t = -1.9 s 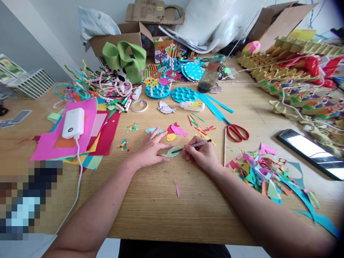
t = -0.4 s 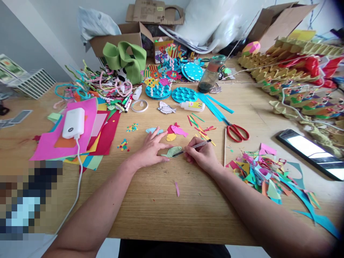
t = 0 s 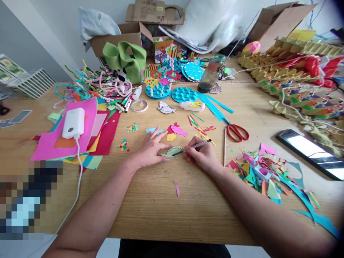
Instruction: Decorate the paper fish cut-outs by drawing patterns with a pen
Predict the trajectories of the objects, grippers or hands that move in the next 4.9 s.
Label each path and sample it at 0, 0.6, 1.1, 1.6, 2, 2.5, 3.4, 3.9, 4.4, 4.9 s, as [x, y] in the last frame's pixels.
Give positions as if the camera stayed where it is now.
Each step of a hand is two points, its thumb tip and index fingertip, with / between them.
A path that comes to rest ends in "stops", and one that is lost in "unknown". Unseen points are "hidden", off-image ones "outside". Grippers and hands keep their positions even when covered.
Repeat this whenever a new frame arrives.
right hand: [183, 149]/[190, 151] [185, 142]/[191, 147] [184, 141]/[190, 146] [184, 142]/[190, 146] stops

